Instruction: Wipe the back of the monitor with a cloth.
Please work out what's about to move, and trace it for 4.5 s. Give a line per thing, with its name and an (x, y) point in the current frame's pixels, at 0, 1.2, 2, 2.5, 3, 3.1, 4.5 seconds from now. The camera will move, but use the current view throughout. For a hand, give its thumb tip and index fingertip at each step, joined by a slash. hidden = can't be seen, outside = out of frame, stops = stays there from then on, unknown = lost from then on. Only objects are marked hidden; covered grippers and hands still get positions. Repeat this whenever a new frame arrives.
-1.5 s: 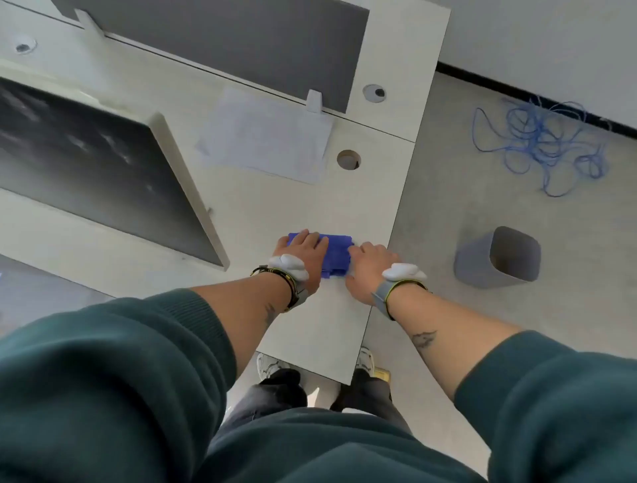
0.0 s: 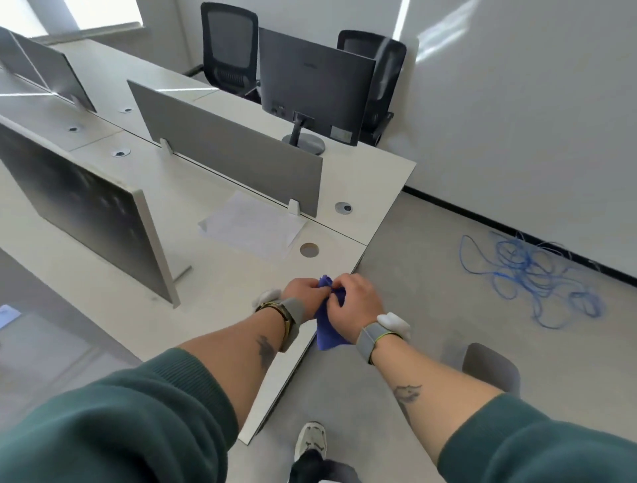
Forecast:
blue cloth: (329, 319) (468, 246) (450, 171) (456, 140) (438, 117) (430, 111) (388, 98)
left hand: (329, 293)/(325, 301) (460, 232)/(456, 239) (427, 170)/(423, 176) (438, 146)/(434, 149) (424, 125)/(422, 130) (416, 119)/(414, 125) (381, 95)/(380, 101)
right hand: (330, 296)/(332, 292) (468, 268)/(467, 242) (450, 172)/(449, 168) (458, 139)/(455, 137) (440, 118)/(436, 115) (432, 112)/(428, 111) (387, 89)/(384, 97)

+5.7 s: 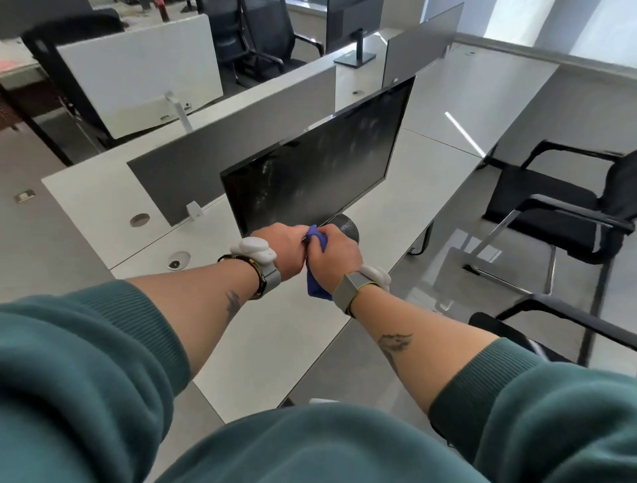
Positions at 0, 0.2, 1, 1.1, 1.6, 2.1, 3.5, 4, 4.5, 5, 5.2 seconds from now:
blue cloth: (314, 264) (314, 249) (263, 184) (246, 178) (253, 160) (250, 162) (254, 208) (246, 210) (231, 226) (232, 220) (253, 201)
left hand: (306, 237)/(304, 240) (303, 213)/(308, 207) (225, 157)/(247, 162) (226, 159)/(244, 166) (230, 160)/(253, 161) (233, 164)/(253, 166) (240, 159)/(273, 140) (238, 162)/(272, 145) (232, 161)/(272, 142) (230, 153)/(262, 132) (234, 158)/(264, 140)
right hand: (314, 233)/(315, 235) (319, 218)/(321, 221) (260, 166)/(257, 149) (242, 169)/(238, 153) (257, 163)/(255, 146) (254, 163)/(252, 151) (259, 178)/(270, 163) (253, 179)/(268, 164) (229, 204)/(248, 179) (237, 198)/(253, 179) (260, 176)/(275, 167)

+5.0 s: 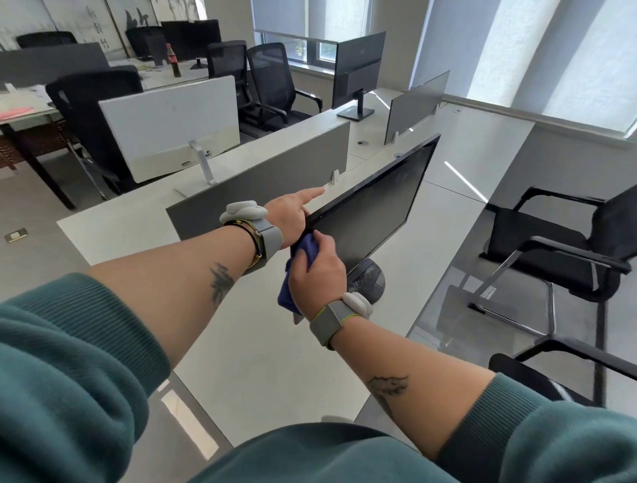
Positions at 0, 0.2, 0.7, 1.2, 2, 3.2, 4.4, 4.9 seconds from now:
blue cloth: (296, 269) (313, 250) (327, 240) (321, 243) (331, 214) (292, 268) (294, 281) (288, 273)
black monitor with round base: (366, 215) (367, 215) (368, 211) (368, 212) (376, 207) (369, 215) stops
left hand: (294, 205)/(321, 186) (297, 209)/(322, 193) (298, 211)/(329, 197) (301, 210)/(331, 196) (310, 212)/(332, 201) (298, 205)/(316, 192) (291, 205)/(310, 197) (291, 206)/(310, 197)
right hand: (302, 248)/(314, 229) (322, 227)/(333, 218) (340, 217)/(343, 205) (332, 218)/(342, 204) (333, 207)/(339, 193) (302, 241)/(308, 241) (307, 248)/(311, 246) (304, 237)/(307, 235)

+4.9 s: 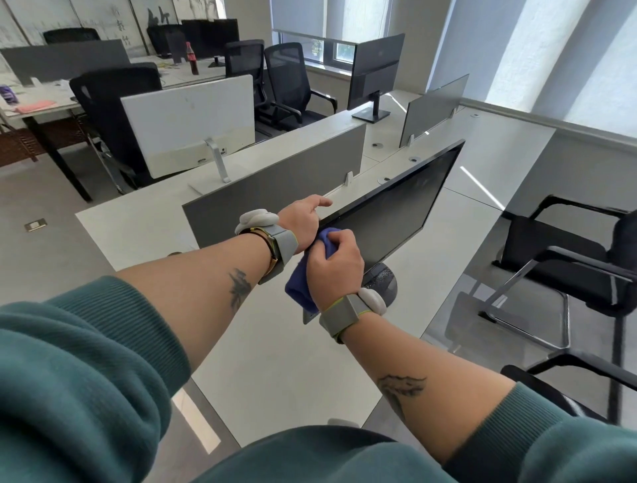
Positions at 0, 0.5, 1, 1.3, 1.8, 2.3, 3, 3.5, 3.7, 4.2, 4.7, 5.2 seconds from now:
blue cloth: (303, 276) (301, 277) (305, 281) (310, 306) (312, 282) (320, 263) (307, 259) (320, 255) (306, 268) (306, 268) (296, 290) (301, 309)
right hand: (320, 240)/(323, 237) (314, 243)/(317, 239) (316, 247)/(321, 243) (320, 267)/(321, 268) (329, 252)/(330, 249) (340, 233)/(340, 232) (321, 241)/(327, 234) (339, 234)/(345, 231) (320, 250)/(329, 237) (315, 254)/(322, 244) (309, 269)/(312, 259) (314, 278)/(317, 273)

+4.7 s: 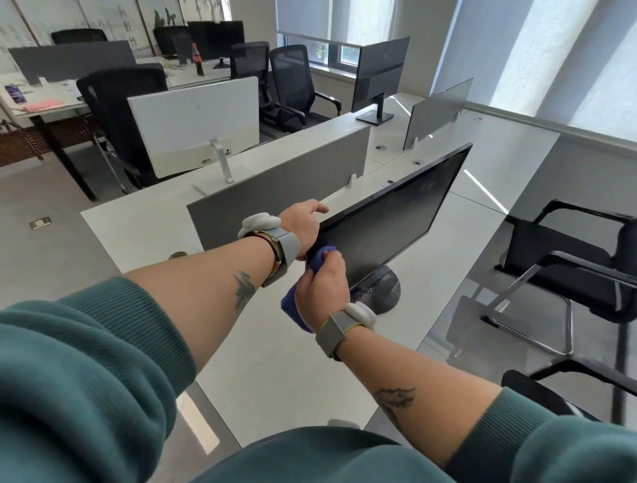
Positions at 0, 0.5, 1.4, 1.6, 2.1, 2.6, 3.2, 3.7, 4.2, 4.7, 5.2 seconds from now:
blue cloth: (300, 292) (304, 311) (308, 293) (310, 311) (319, 312) (326, 275) (327, 261) (312, 263) (342, 239) (344, 224) (362, 216)
left hand: (303, 217)/(327, 209) (304, 218)/(328, 209) (316, 266)/(313, 264) (313, 262)/(301, 268) (312, 267)/(296, 273) (311, 269)/(296, 268) (306, 268)/(298, 273) (329, 184)/(339, 207) (326, 195)/(345, 222) (346, 188)/(349, 218) (332, 251)/(355, 244)
right hand: (313, 270)/(316, 260) (317, 280)/(321, 275) (320, 270)/(324, 270) (318, 288)/(325, 288) (328, 293)/(331, 292) (333, 265)/(345, 252) (329, 258)/(337, 243) (313, 257)/(317, 245) (347, 238)/(348, 235) (345, 229)/(346, 210) (368, 228)/(363, 208)

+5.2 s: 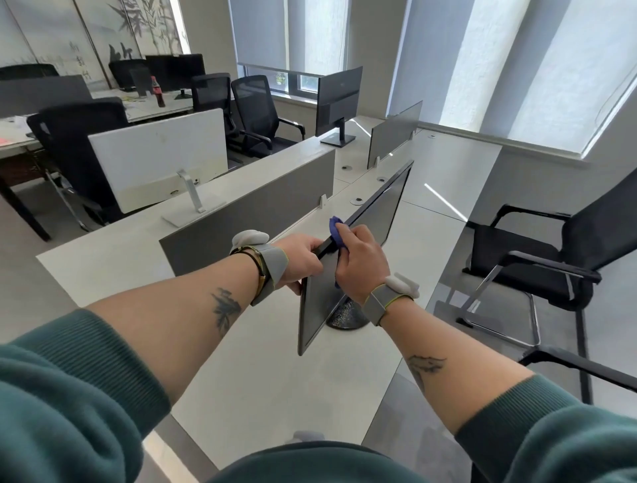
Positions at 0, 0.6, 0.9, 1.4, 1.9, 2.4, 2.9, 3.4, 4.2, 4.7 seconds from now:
blue cloth: (336, 237) (350, 239) (366, 232) (375, 235) (365, 260) (340, 322) (324, 386) (329, 390) (325, 402) (328, 405)
black monitor with round base: (364, 234) (364, 248) (366, 254) (373, 261) (379, 265) (369, 269) (355, 272) (360, 267) stops
left hand: (312, 274)/(333, 265) (327, 284)/(352, 271) (336, 291)/(358, 274) (340, 301)/(366, 284) (348, 310)/(375, 289) (351, 267)/(358, 291) (355, 279)/(351, 305) (360, 287)/(352, 303) stops
right hand: (344, 248)/(337, 229) (358, 253)/(348, 228) (373, 243)/(366, 216) (382, 248)/(377, 216) (373, 276)/(362, 248) (343, 322)/(347, 292) (333, 354)/(331, 341) (337, 356)/(332, 354) (328, 354)/(319, 373) (326, 362)/(320, 379)

